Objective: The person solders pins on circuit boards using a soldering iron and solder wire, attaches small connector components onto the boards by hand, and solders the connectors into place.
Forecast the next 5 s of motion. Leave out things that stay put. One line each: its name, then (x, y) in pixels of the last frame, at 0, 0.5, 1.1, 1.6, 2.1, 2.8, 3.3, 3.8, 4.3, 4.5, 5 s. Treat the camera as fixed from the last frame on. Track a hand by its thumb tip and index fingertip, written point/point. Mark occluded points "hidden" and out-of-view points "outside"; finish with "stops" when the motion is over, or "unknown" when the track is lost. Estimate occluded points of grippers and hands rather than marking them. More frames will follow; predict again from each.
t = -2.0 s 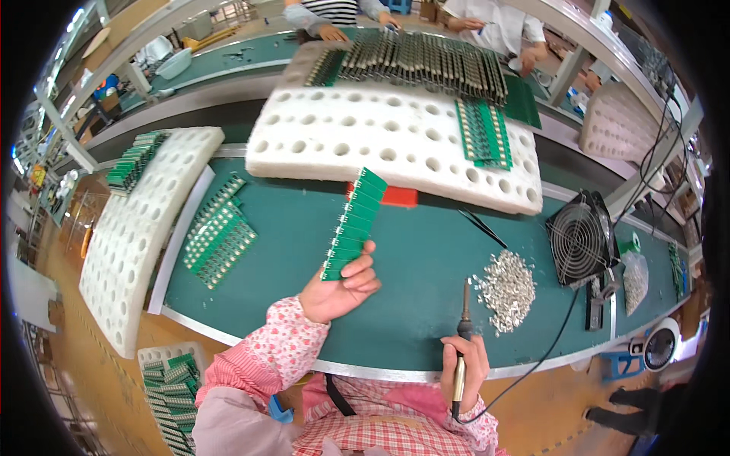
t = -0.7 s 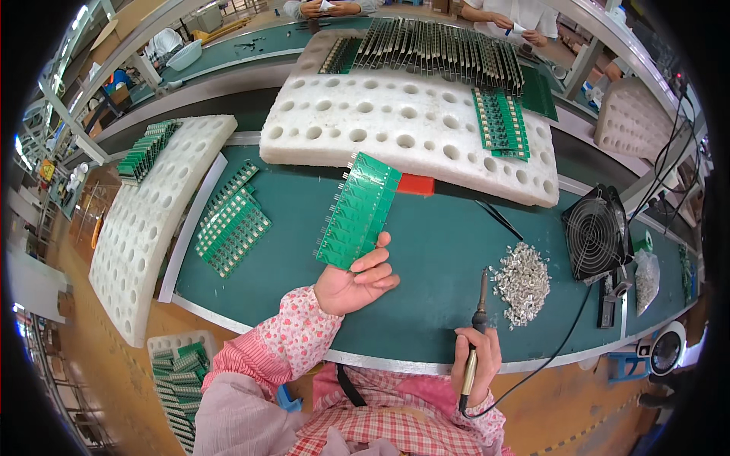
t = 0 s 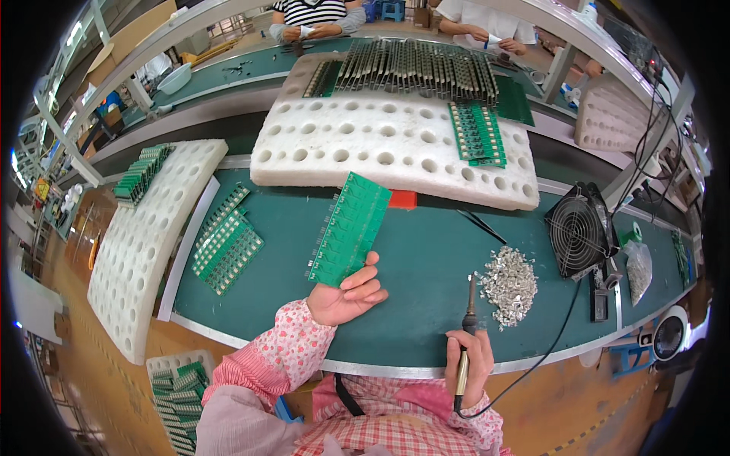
green circuit board panel: (350, 230) (331, 202) hidden hidden (329, 285) (326, 294) (324, 294) (323, 294) (328, 291) (327, 290) (298, 275)
soldering iron: (468, 331) (453, 328) (457, 325) (449, 326) (462, 328) (474, 331) stops
solder wire: hidden hidden hidden hidden hidden (296, 281) (284, 281) (293, 275) (340, 312) (340, 314) (258, 266)
left hand: (353, 255)/(376, 258) (327, 246)/(338, 238) unknown
right hand: (453, 340)/(455, 335) (439, 335)/(445, 332) (438, 336)/(442, 339) (435, 335)/(442, 337) (443, 346)/(447, 344) (457, 343)/(458, 337) stops

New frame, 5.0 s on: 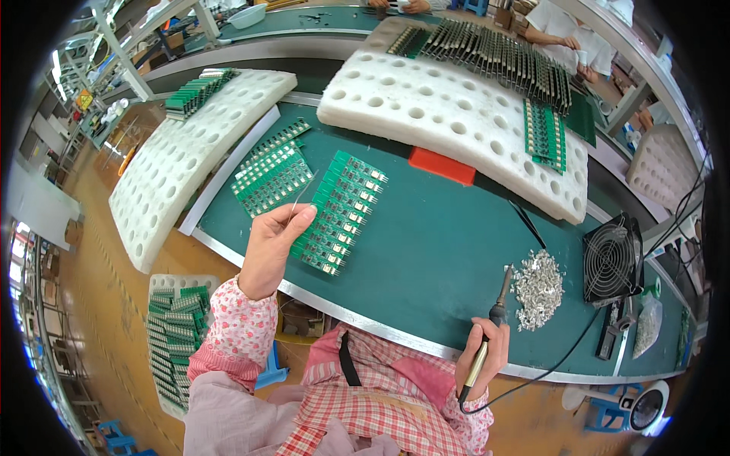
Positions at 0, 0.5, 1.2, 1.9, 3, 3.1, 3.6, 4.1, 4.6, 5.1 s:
green circuit board panel: (340, 213) (301, 232) (283, 239) (272, 241) (257, 218) (257, 221) (197, 269) (174, 320) (184, 328) hidden
soldering iron: (495, 320) (495, 319) (496, 317) (497, 320) (463, 306) (463, 307) (464, 303) (467, 297) (469, 302) (461, 300)
solder wire: (301, 194) (267, 218) (243, 234) hidden hidden hidden hidden hidden hidden hidden
left hand: (310, 213)/(318, 211) (271, 239)/(282, 234) (253, 254)/(261, 244) (247, 256)/(258, 247) (255, 232)/(273, 223) (255, 233)/(272, 224) (204, 276)/(210, 261) (177, 333)/(179, 324) (179, 336)/(182, 336) (198, 299)/(182, 295)
right hand: (477, 327)/(478, 322) (482, 325)/(480, 321) (482, 322)/(481, 318) (484, 324)/(482, 322) (446, 316)/(447, 309) (444, 318)/(445, 311) (448, 310)/(448, 304) (455, 303)/(455, 296) (457, 303)/(458, 297) (448, 304)/(449, 299)

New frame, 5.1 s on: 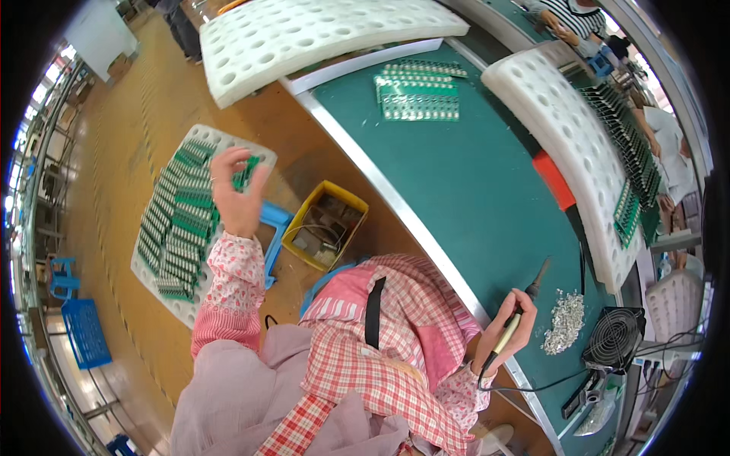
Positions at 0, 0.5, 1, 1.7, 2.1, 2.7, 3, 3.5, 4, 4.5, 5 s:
green circuit board panel: (420, 103) (424, 103) (428, 115) (519, 252) (517, 266) (515, 269) (524, 276) (506, 270) (524, 262) (534, 258) (527, 267)
soldering iron: (527, 299) (562, 276) (535, 262) (607, 302) (601, 317) (611, 337) (626, 380) (609, 418) (640, 343) stops
solder wire: hidden (395, 82) (449, 86) (540, 217) (536, 247) (527, 251) (545, 245) (538, 249) (556, 230) (563, 228) (560, 240)
left hand: (263, 167)/(247, 154) (423, 115)/(419, 86) (433, 122)/(431, 97) (519, 253)/(525, 237) (510, 266)/(527, 254) (497, 270)/(523, 253) (536, 245)/(515, 251) (502, 277)/(524, 252) (533, 267)/(537, 254) (556, 248)/(554, 253) (550, 252)/(548, 264)
right hand: (515, 297)/(517, 293) (509, 306)/(512, 302) (512, 308)/(515, 303) (513, 324)/(528, 320) (511, 328)/(528, 323) (514, 351)/(532, 347) (547, 422)/(550, 417) (580, 426)/(577, 422) (561, 381)/(567, 380) (549, 307)/(554, 305) (552, 294)/(555, 291)

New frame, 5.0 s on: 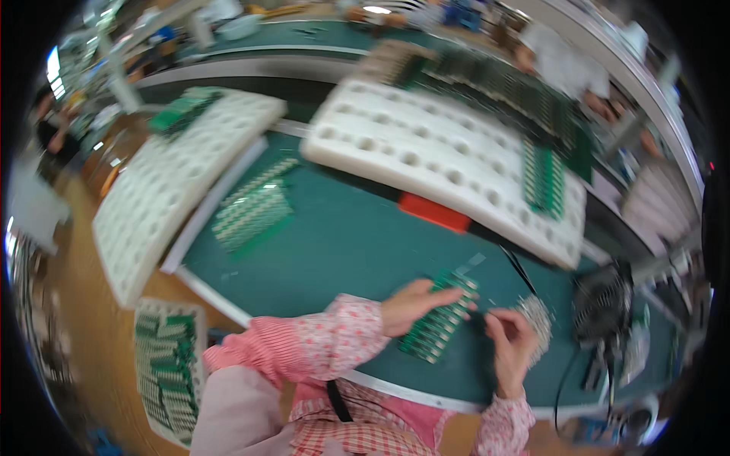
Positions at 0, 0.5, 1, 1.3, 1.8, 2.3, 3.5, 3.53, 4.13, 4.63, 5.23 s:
green circuit board panel: (439, 317) (437, 321) (436, 330) (434, 333) (428, 315) (431, 306) (431, 300) (430, 301) (431, 311) (433, 321) (431, 323)
solder wire: (468, 266) (461, 268) (460, 280) (459, 281) (456, 260) (457, 254) (456, 248) (455, 248) (459, 259) (465, 274) (460, 276)
small white connector: hidden (473, 306) (471, 310) (471, 313) (463, 281) (461, 267) (466, 267) (465, 267) (467, 278) (472, 295) (470, 296)
small white connector: hidden hidden hidden hidden hidden hidden hidden hidden (488, 294) (469, 304) (465, 307)
left hand: (458, 290)/(469, 293) (454, 304)/(461, 303) (456, 318)/(462, 312) (456, 328)/(462, 309) (453, 303)/(453, 294) (447, 288)/(450, 285) (450, 287)/(452, 284) (449, 288)/(452, 284) (451, 299)/(452, 294) (454, 314)/(455, 304) (450, 318)/(452, 302)
right hand: (489, 318)/(491, 313) (480, 313)/(479, 302) (476, 315)/(483, 304) (474, 316)/(484, 306) (517, 315)/(525, 309) (492, 307)/(496, 298) (474, 330)/(478, 328) (476, 320)/(479, 319) (494, 297)/(491, 285) (473, 308)/(487, 293) (467, 308)/(480, 298)

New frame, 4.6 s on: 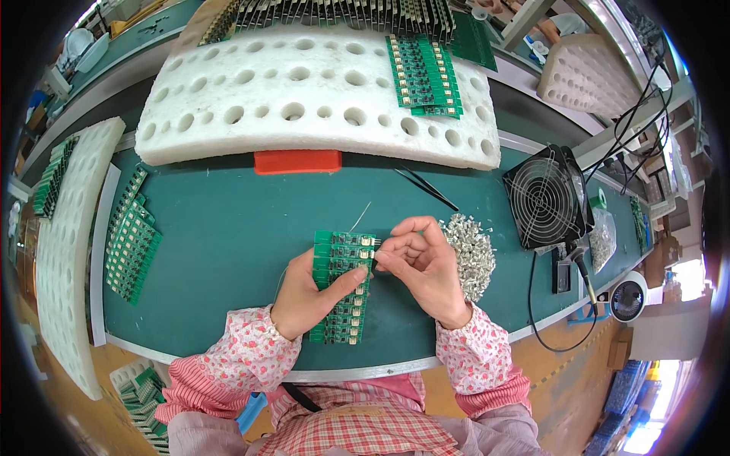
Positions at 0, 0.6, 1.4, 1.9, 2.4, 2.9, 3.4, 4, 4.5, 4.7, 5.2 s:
green circuit board panel: (341, 287) (339, 290) (327, 264) (342, 261) (339, 253) (327, 257) (333, 278) (342, 281) (365, 274) (353, 270) (373, 269)
solder wire: (358, 219) (354, 223) (336, 192) (348, 190) (348, 186) (349, 197) (349, 208) (361, 213) (383, 205) (367, 203) (361, 200)
small white connector: (376, 242) (374, 243) (352, 209) hidden hidden hidden (363, 226) (375, 233) hidden hidden hidden
small white connector: (375, 254) (373, 258) (352, 222) hidden hidden hidden (364, 240) (373, 245) hidden hidden hidden
left hand: (361, 272)/(360, 257) (360, 277)/(356, 256) (347, 252)/(345, 239) (360, 250)/(362, 234) (361, 240)/(363, 223) (342, 246)/(343, 234) (352, 267)/(354, 255) (360, 273)/(358, 255) (386, 263)/(378, 234) (376, 261)/(368, 226) (395, 262)/(391, 239)
right hand: (382, 257)/(394, 232) (375, 259)/(388, 241) (441, 258)/(445, 251) (417, 227)/(415, 212) (405, 229)/(404, 220) (381, 235)/(370, 224) (373, 259)/(381, 238) (378, 260)/(392, 234) (405, 250)/(414, 225) (393, 239)/(400, 213) (417, 245)/(427, 217)

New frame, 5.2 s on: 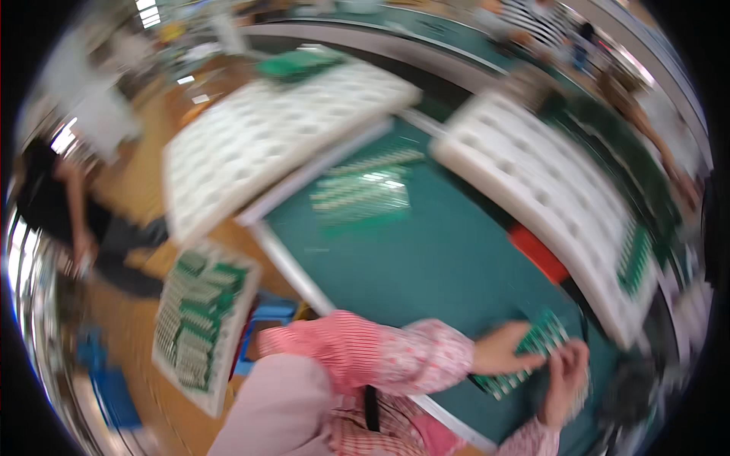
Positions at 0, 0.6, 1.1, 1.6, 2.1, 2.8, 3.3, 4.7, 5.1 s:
green circuit board panel: (521, 355) (505, 337) (504, 345) (508, 348) (505, 342) (513, 366) (497, 360) stops
soldering iron: (611, 441) (611, 441) (611, 441) (611, 441) (611, 441) (607, 448) outside outside outside
solder wire: (550, 305) (546, 300) (541, 311) (541, 302) (544, 288) (510, 364) (497, 397) stops
small white connector: hidden (545, 315) (541, 334) (538, 345) hidden hidden hidden hidden hidden
small white connector: hidden (539, 324) (535, 341) hidden hidden hidden hidden hidden hidden
left hand: (541, 358)/(545, 342) (519, 344)/(520, 336) (515, 354)/(518, 344) (521, 358)/(525, 332) (521, 339)/(521, 319) (508, 360)/(527, 362) (496, 373)/(506, 377) stops
right hand: (551, 356)/(568, 342) (555, 371)/(563, 364) (533, 355)/(540, 349) (528, 363)/(534, 359) (528, 360)/(532, 360) outside/(608, 446) outside outside outside

